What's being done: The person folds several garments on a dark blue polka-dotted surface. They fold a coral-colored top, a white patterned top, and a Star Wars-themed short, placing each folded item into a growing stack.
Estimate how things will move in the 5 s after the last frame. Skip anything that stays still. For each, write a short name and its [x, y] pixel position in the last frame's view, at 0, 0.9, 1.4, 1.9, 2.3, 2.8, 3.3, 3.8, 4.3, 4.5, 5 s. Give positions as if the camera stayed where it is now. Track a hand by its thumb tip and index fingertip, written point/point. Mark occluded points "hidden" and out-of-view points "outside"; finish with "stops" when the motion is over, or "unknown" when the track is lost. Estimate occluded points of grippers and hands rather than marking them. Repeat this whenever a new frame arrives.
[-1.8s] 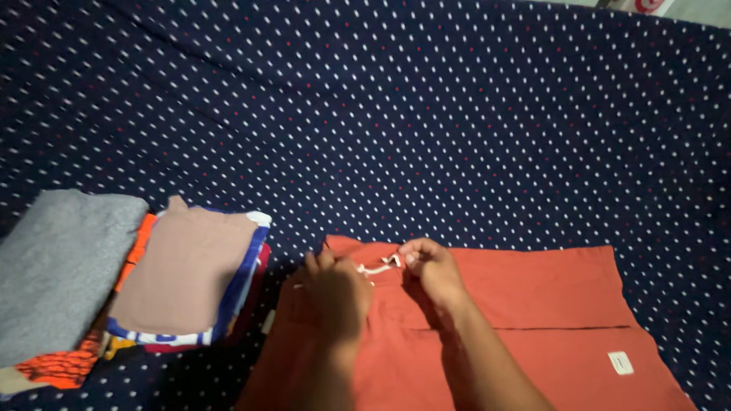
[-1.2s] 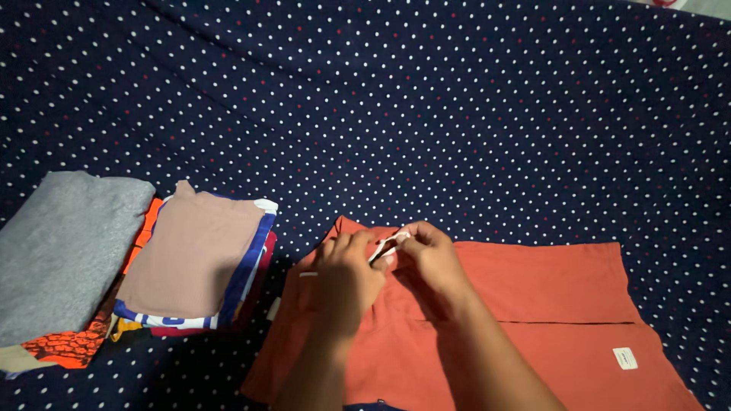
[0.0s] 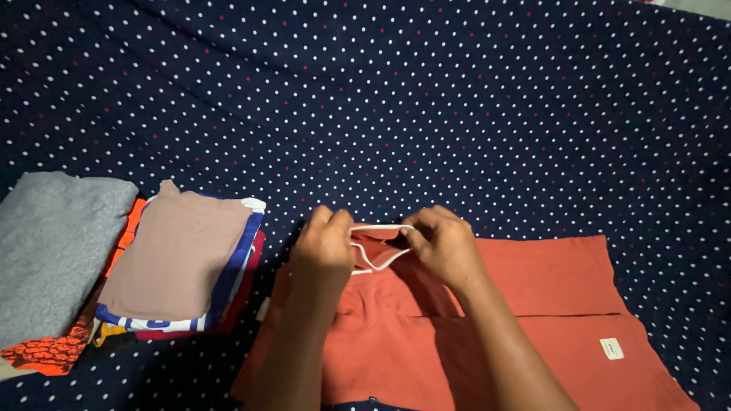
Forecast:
coral T-shirt with white trim: [445, 320] [447, 319] [440, 316] [448, 313] [452, 311] [442, 310] [443, 313] [430, 313] [437, 318] [433, 321] [445, 327]
left hand: [343, 225]/[345, 226] [339, 223]/[341, 228] [350, 220]/[332, 202] [352, 197]/[352, 198] [363, 179]/[369, 181] [353, 161]/[355, 166] [311, 277]/[292, 263] [304, 252]/[289, 246] [296, 266]/[299, 265] [269, 353]/[283, 350] [329, 366]/[312, 305]
right hand: [408, 229]/[408, 227] [422, 229]/[401, 221] [404, 213]/[404, 205] [437, 214]/[434, 198] [539, 270]/[535, 245] [568, 241]/[570, 240] [377, 271]/[382, 267] [348, 275]/[352, 274] [360, 292]/[355, 281] [358, 353]/[348, 342] [371, 391]/[370, 318]

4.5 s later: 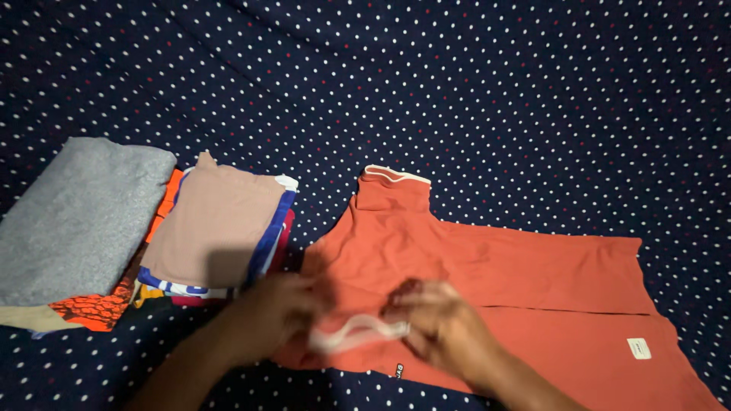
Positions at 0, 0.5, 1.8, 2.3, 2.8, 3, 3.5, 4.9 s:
coral T-shirt with white trim: [468, 306] [477, 314] [465, 304] [464, 298] [467, 303] [467, 294] [476, 345] [478, 343]
left hand: [308, 321]/[322, 320] [364, 340]/[350, 281] [412, 330]/[401, 278] [387, 183]/[363, 170] [377, 150]/[377, 153] [361, 158]/[365, 159] [311, 355]/[326, 328] [371, 314]/[369, 275]
right hand: [397, 328]/[389, 317] [403, 367]/[405, 298] [500, 320]/[515, 281] [518, 231]/[515, 222] [623, 267]/[622, 263] [676, 300]/[669, 285] outside/[634, 397] [374, 325]/[379, 283]

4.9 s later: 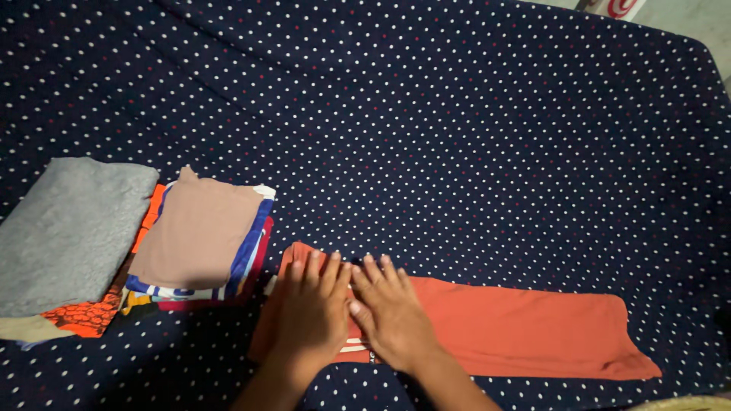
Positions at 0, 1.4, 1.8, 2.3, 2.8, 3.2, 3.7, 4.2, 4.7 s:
coral T-shirt with white trim: [448, 326] [448, 326] [446, 303] [436, 309] [436, 310] [394, 315] [398, 318] [402, 313] [402, 313]
left hand: [351, 294]/[347, 260] [536, 341]/[530, 290] [596, 345]/[571, 289] [615, 356]/[578, 300] [521, 278]/[536, 294] [457, 283]/[458, 287] [447, 298]/[432, 254] [469, 312]/[456, 273] [335, 279]/[308, 257]
right hand: [353, 303]/[356, 267] [589, 323]/[610, 291] [619, 316]/[638, 319] [607, 325]/[617, 336] [565, 303]/[567, 289] [447, 329]/[451, 318] [481, 315]/[479, 304] [467, 320]/[477, 281] [352, 312]/[361, 273]

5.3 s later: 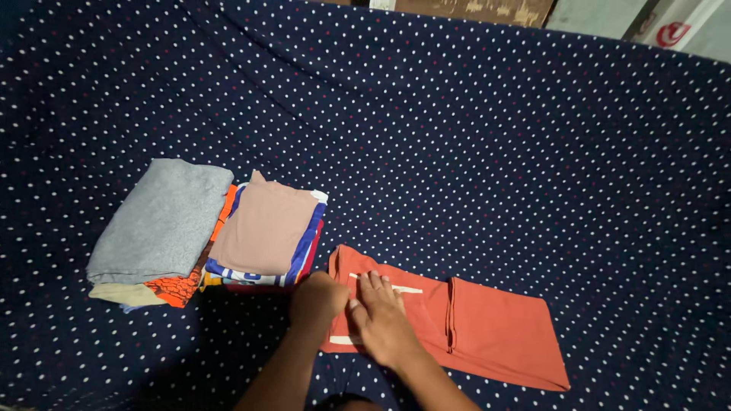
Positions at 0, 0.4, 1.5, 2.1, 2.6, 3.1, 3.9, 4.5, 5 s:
coral T-shirt with white trim: [440, 322] [441, 328] [464, 347] [517, 349] [528, 348] [517, 339] [511, 348] [552, 351] [465, 291]
left hand: [341, 293]/[332, 291] [353, 285]/[337, 271] [387, 311]/[391, 306] outside/[553, 344] [560, 387]/[534, 332] [508, 343]/[496, 298] [497, 323]/[478, 320] [531, 315]/[537, 306] [429, 284]/[429, 260]
right hand: [357, 303]/[367, 276] [366, 291]/[374, 272] [409, 283]/[405, 273] [568, 328]/[548, 328] [560, 346]/[563, 332] [503, 325]/[515, 296] [526, 325]/[539, 304] [541, 403]/[514, 403] [506, 275]/[478, 257]

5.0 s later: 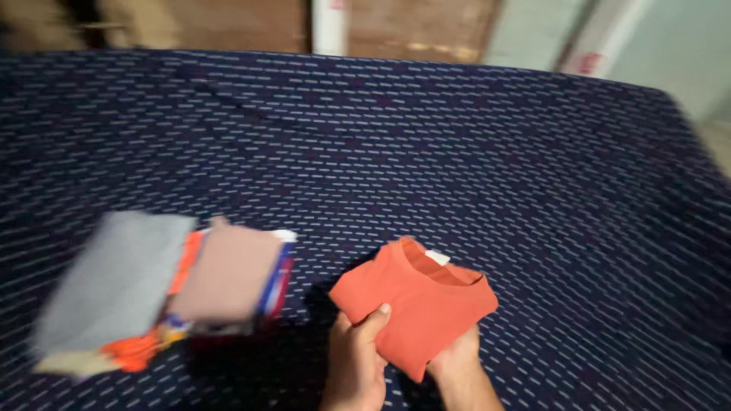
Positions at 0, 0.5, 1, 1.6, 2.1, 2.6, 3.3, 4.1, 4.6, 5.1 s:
coral T-shirt with white trim: [413, 306] [211, 261] [183, 276] [182, 258] [184, 265] [184, 265] [184, 265] [205, 271] [221, 270] [234, 262]
left hand: [381, 305]/[380, 282] [209, 298]/[180, 283] [191, 317]/[140, 311] [260, 282]/[194, 250] [249, 292]/[183, 255] [246, 279]/[185, 256] [178, 343]/[151, 330] [182, 299]/[161, 301] [195, 323]/[208, 336] [256, 281]/[222, 253]
right hand: [457, 285]/[431, 272] [306, 200]/[252, 201] [239, 209]/[243, 220] [256, 179]/[255, 174] [189, 249]/[188, 231] [280, 228]/[290, 216] [215, 313]/[216, 327] [245, 256]/[241, 276] [251, 250]/[255, 270] [264, 243]/[269, 238]

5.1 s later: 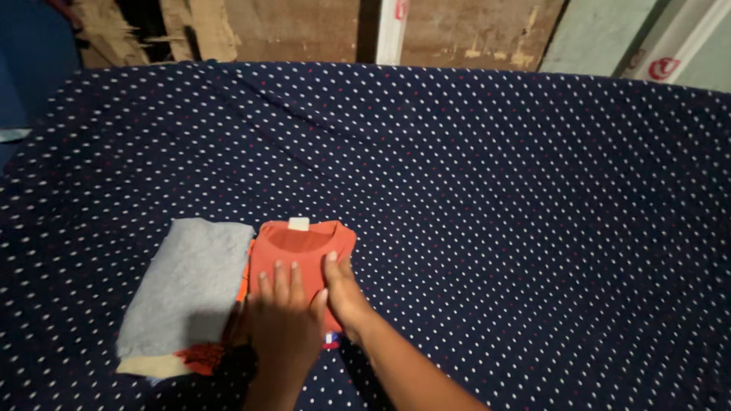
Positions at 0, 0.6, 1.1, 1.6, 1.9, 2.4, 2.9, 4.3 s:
white floral patterned top: hidden outside outside outside outside outside [508, 290] [488, 309]
left hand: [325, 290]/[293, 261] [464, 292]/[444, 246] outside outside outside [597, 244]/[577, 213] [428, 235]/[424, 221] [407, 240]/[417, 235]
right hand: [331, 252]/[331, 246] [480, 277]/[503, 255] outside outside outside outside [609, 246]/[594, 248] [584, 311]/[585, 311]

